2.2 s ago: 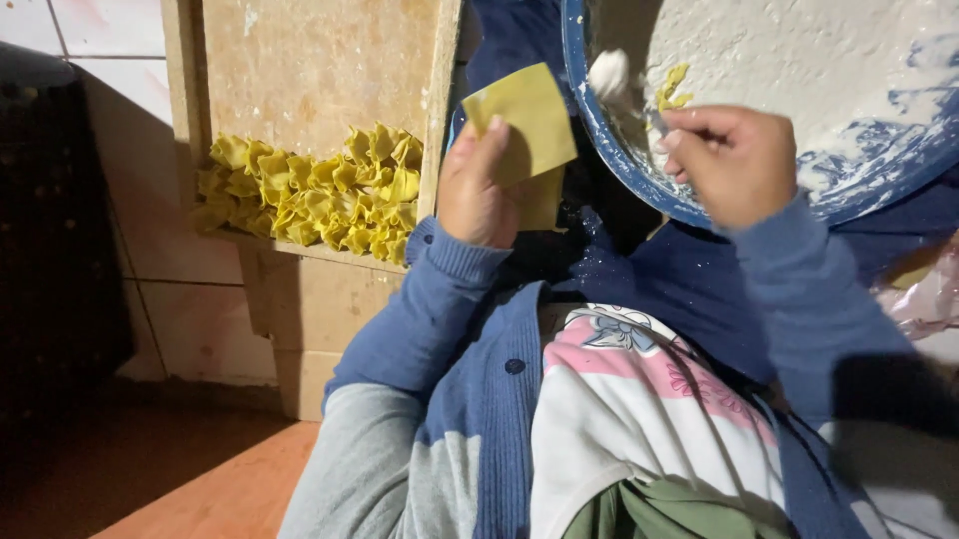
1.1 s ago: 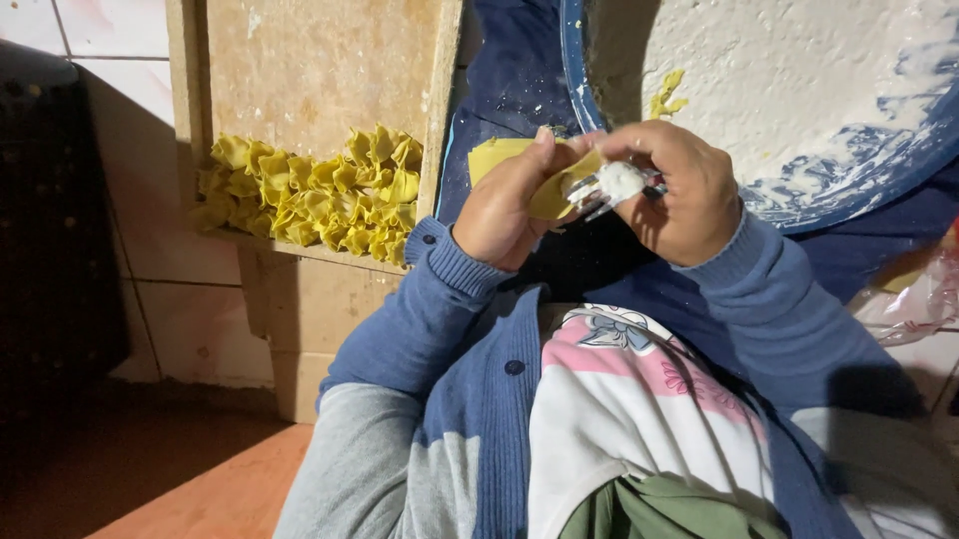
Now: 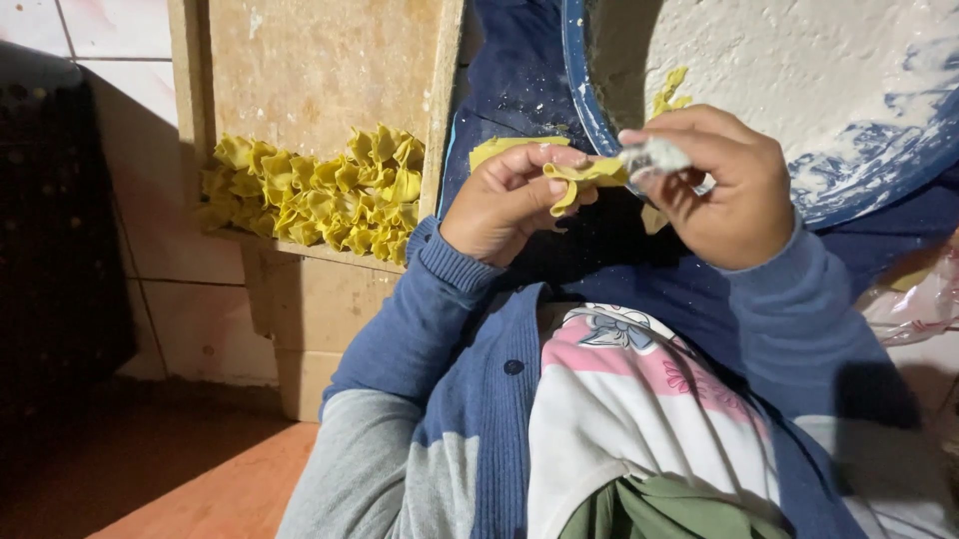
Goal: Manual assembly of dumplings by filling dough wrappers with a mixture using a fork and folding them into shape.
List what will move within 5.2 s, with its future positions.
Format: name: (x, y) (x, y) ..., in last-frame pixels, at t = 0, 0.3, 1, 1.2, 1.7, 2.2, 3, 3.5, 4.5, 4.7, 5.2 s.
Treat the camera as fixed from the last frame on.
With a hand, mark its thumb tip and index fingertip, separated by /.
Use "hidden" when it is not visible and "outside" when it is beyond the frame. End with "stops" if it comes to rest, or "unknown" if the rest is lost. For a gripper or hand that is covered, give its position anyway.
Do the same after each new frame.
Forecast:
metal fork: (664, 156) (679, 137) (629, 154) (599, 164) (681, 132) (691, 123) (653, 91) (652, 130) (600, 147) (634, 138) (607, 184)
yellow dough wrapper: (587, 178) (596, 179) (598, 177) (570, 187) (334, 146) stops
yellow dough wrapper: (503, 151) (503, 151) (503, 151) (503, 151) (503, 151) (503, 151) (524, 180) (490, 160) (514, 116) (544, 131) (544, 196)
left hand: (569, 189)/(578, 163) (574, 188)/(585, 164) (585, 183)/(590, 154) (568, 195)/(560, 133) (338, 132)/(331, 145) (343, 131)/(333, 133) (539, 213)/(531, 208) (437, 152)/(465, 143) (463, 106)/(499, 91) (492, 100)/(539, 93) (542, 135)/(589, 136)
right hand: (638, 162)/(630, 134) (640, 167)/(639, 167) (601, 162)/(612, 162) (580, 168)/(584, 169) (640, 155)/(641, 140) (660, 151)/(666, 128) (692, 114)/(666, 92) (663, 136)/(654, 132) (640, 170)/(630, 157) (609, 170)/(632, 129) (584, 162)/(573, 168)

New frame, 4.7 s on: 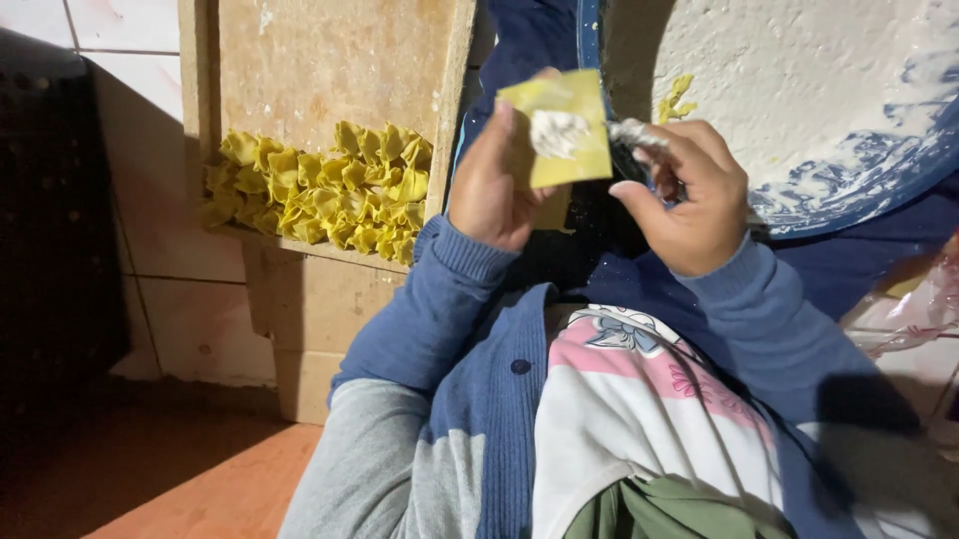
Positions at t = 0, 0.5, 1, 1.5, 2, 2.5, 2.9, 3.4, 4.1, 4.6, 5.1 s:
metal fork: (644, 138) (618, 182) (617, 197) (667, 145) (646, 141) (591, 167) (687, 119) (685, 120) (703, 117) (701, 140) (661, 151)
yellow dough wrapper: (557, 129) (557, 192) (581, 178) (596, 174) (604, 170) (578, 185) (337, 128) (313, 139) (323, 139) stops
yellow dough wrapper: (551, 207) (551, 207) (551, 207) (551, 207) (551, 207) (551, 207) (551, 207) (551, 207) (538, 173) (536, 153) (485, 144)
left hand: (504, 98)/(550, 93) (553, 134)/(597, 136) (582, 179)/(582, 156) (567, 178)/(579, 158) (590, 180)/(589, 151) (574, 187)/(573, 145) (346, 114)/(337, 134) (318, 127)/(314, 143) (559, 209)/(553, 207) (513, 178)/(520, 186) (427, 134)/(486, 115)
right hand: (619, 169)/(643, 129) (596, 160)/(585, 166) (586, 182)/(591, 173) (639, 173)/(631, 147) (601, 186)/(626, 157) (591, 172)/(588, 161) (654, 148)/(659, 130) (663, 147)/(669, 136) (733, 133)/(728, 125) (730, 149)/(717, 148) (676, 157)/(672, 155)

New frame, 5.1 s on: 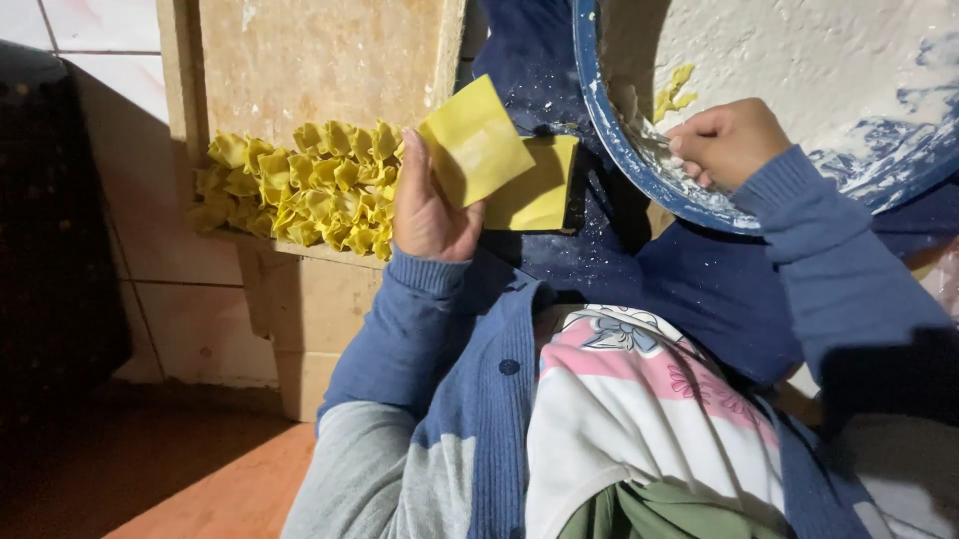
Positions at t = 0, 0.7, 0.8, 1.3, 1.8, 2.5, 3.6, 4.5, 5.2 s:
metal fork: (659, 139) (604, 146) (634, 140) (633, 156) (703, 134) (720, 104) (710, 106) (701, 84) (679, 119)
yellow dough wrapper: (472, 142) (538, 131) (517, 117) (586, 159) (651, 136) (676, 137) (569, 138) (272, 137) (311, 127)
yellow dough wrapper: (536, 192) (536, 192) (536, 192) (536, 192) (536, 192) (536, 192) (536, 192) (536, 192) (550, 168)
left hand: (411, 132)/(474, 109) (485, 97)/(526, 89) (459, 94)/(496, 82) (582, 99)/(599, 122) (626, 131)/(642, 113) (628, 140)/(633, 113) (557, 137)/(558, 126) (268, 129)/(275, 137) (549, 200)/(548, 190)
right hand: (675, 146)/(670, 144) (643, 165)/(637, 156) (666, 157)/(658, 145) (607, 144)/(613, 140) (650, 129)/(643, 129) (691, 126)/(689, 113) (689, 113)/(686, 103) (687, 102)/(691, 79) (717, 141)/(703, 134)

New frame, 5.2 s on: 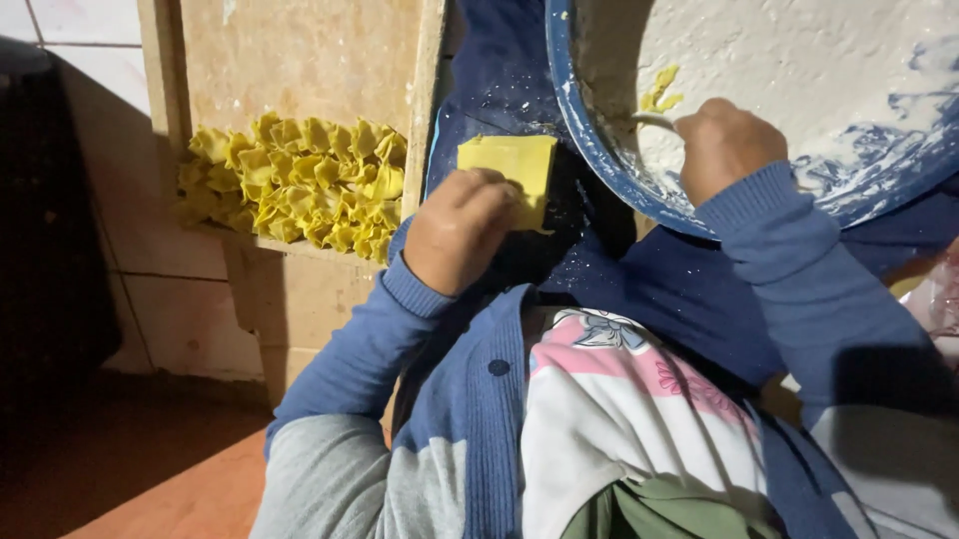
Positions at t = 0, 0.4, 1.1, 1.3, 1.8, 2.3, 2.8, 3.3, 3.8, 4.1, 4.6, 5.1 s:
metal fork: (662, 123) (681, 142) (666, 147) (655, 154) (657, 144) (648, 160) (578, 158) (607, 182) (647, 158) (613, 190) (646, 150) (642, 133)
yellow dough wrapper: (509, 174) (500, 173) (497, 154) (497, 161) (461, 146) (504, 147) (536, 131) (566, 157) (567, 173) (577, 174) (584, 178) (604, 174)
left hand: (515, 205)/(515, 194) (444, 149)/(448, 159) (505, 164)/(479, 139) (478, 157)/(468, 167) (428, 125)/(449, 111) (470, 134)/(472, 148) (482, 111)/(519, 105) (508, 116)/(587, 122) (542, 152)/(582, 131) (570, 179)/(573, 154) (566, 179)/(574, 151) (586, 180)/(578, 150)
right hand: (701, 146)/(686, 138) (719, 163)/(697, 154) (688, 153)/(683, 147) (674, 158)/(666, 153) (677, 161)/(672, 153) (673, 172)/(662, 160) (618, 180)/(610, 166) (602, 161)/(611, 163) (596, 164)/(595, 160) (586, 173)/(586, 166) (622, 168)/(628, 152) (594, 191)/(619, 155)

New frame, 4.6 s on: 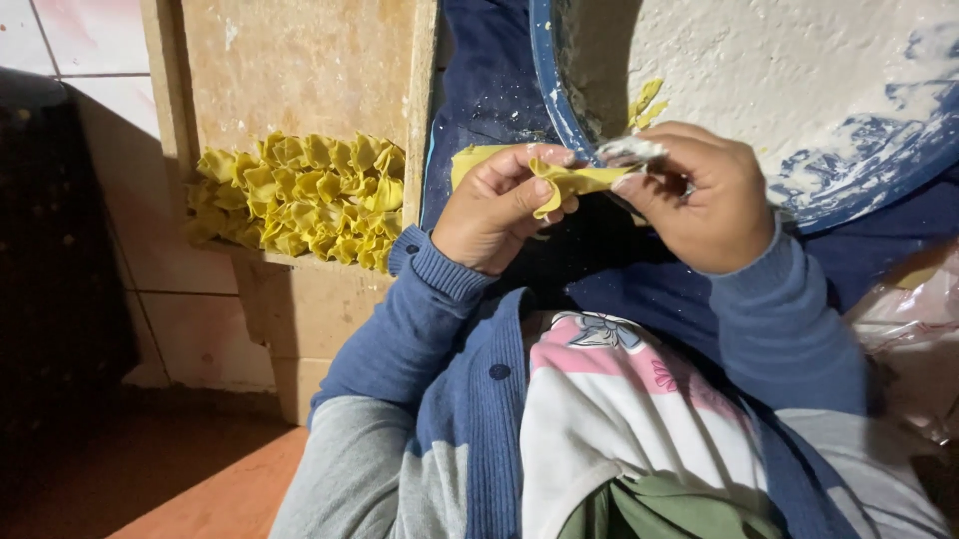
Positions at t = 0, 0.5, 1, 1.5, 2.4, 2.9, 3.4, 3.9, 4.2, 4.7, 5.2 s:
metal fork: (635, 151) (631, 135) (567, 174) (626, 128) (664, 116) (696, 118) (693, 117) (690, 115) (707, 128) (661, 160) (630, 159)
yellow dough wrapper: (572, 183) (591, 177) (555, 194) (233, 138) (239, 153) hidden hidden hidden hidden hidden hidden
yellow dough wrapper: (474, 162) (474, 162) (474, 162) (474, 162) (474, 162) (496, 180) (503, 181) (460, 147) (453, 144) (472, 154) (533, 138)
small yellow dough scrap: (646, 105) (646, 105) (646, 105) (646, 105) (646, 105) (646, 105) (646, 105) (649, 127) (645, 135) (621, 133) (568, 141)
left hand: (558, 184)/(566, 155) (577, 184)/(568, 155) (564, 194)/(559, 163) (232, 146)/(230, 157) (265, 146)/(254, 149) (536, 224)/(525, 210) (503, 196)/(499, 197) (421, 137)/(439, 138) (423, 139)/(444, 107) (447, 149)/(466, 124) (509, 124)/(540, 102)
right hand: (612, 170)/(618, 154) (586, 195)/(610, 158) (576, 176)/(569, 171) (609, 158)/(611, 138) (644, 145)/(651, 122) (727, 142)/(721, 126) (728, 136)/(715, 121) (726, 141)/(714, 126) (743, 147)/(735, 138) (682, 159)/(680, 158) (647, 178)/(644, 153)

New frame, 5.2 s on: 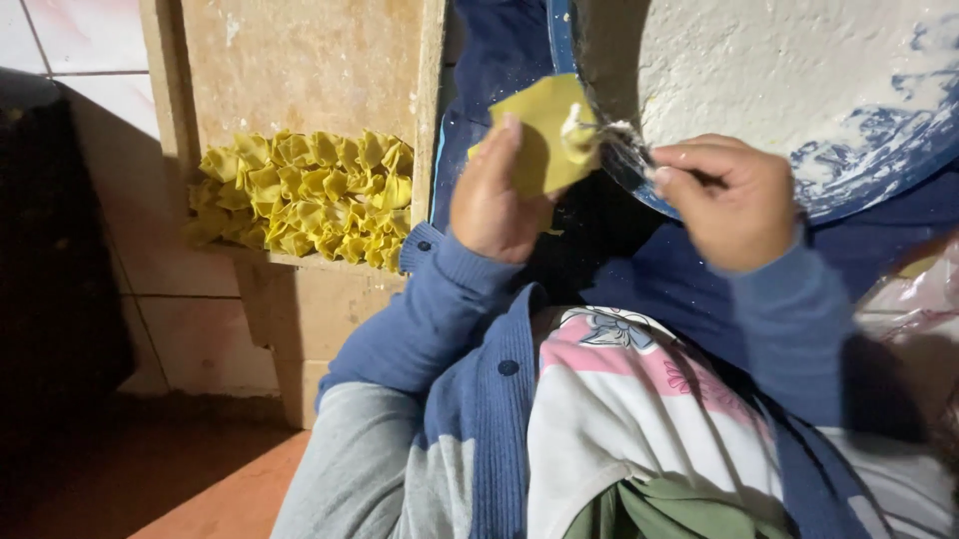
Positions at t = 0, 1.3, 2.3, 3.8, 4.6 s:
metal fork: (638, 156) (611, 194) (649, 140) (659, 118) (646, 124)
yellow dough wrapper: (545, 135) (549, 192) (581, 172) (326, 153) (228, 131)
left hand: (518, 121)/(548, 100) (530, 132)/(586, 128) (557, 185)/(569, 157) (321, 153)/(314, 160) (211, 122)/(213, 129)
right hand: (656, 174)/(652, 149) (596, 199)/(574, 165) (628, 166)/(621, 140) (615, 148)/(617, 128) (606, 145)/(602, 132)

